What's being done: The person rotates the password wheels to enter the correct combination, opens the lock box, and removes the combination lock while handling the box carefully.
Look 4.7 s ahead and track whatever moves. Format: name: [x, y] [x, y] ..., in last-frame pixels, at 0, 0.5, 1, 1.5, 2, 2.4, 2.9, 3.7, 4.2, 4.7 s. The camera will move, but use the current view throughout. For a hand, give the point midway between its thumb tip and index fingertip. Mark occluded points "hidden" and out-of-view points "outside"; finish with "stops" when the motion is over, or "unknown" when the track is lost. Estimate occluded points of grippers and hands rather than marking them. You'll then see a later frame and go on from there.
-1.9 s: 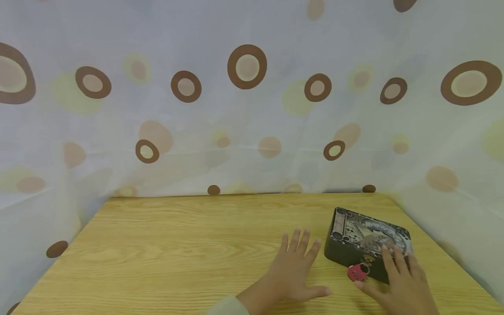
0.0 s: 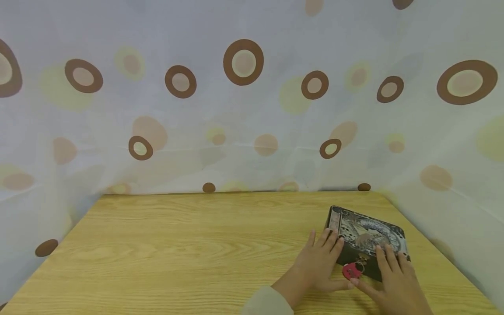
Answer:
black illustrated tin lock box: [365, 239] [365, 239] [363, 239] [357, 237] [347, 235] [340, 234] [333, 232] [320, 230] [314, 230] [306, 229]
pink combination padlock: [352, 270] [352, 271] [351, 271] [348, 272] [343, 271] [338, 269] [334, 267] [322, 264] [316, 263] [309, 263]
left hand: [351, 256] [356, 258] [354, 258] [347, 257] [337, 256] [330, 255] unknown
right hand: [367, 257] [369, 258] [368, 257] [362, 257] [353, 256] [346, 254] [339, 252] [326, 250] [321, 248] [313, 247]

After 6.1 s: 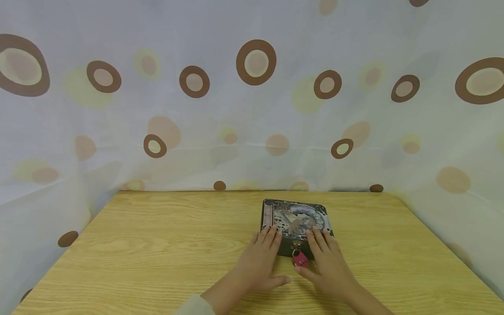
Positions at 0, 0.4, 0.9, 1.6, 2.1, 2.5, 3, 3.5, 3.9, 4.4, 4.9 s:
black illustrated tin lock box: [296, 227] [291, 226] [282, 226] [271, 226] [267, 227] stops
pink combination padlock: [300, 259] [295, 259] [287, 258] [277, 259] [273, 260] [272, 262] stops
left hand: [291, 250] [285, 251] [278, 250] unknown

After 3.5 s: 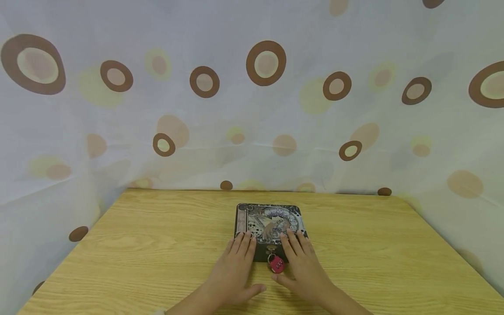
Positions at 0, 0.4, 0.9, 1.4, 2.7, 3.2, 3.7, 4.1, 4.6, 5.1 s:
left hand: [266, 256] [266, 253] [274, 261] [273, 266] [279, 261] [274, 259] stops
right hand: [282, 249] [284, 246] [286, 250] [287, 258] [283, 263] stops

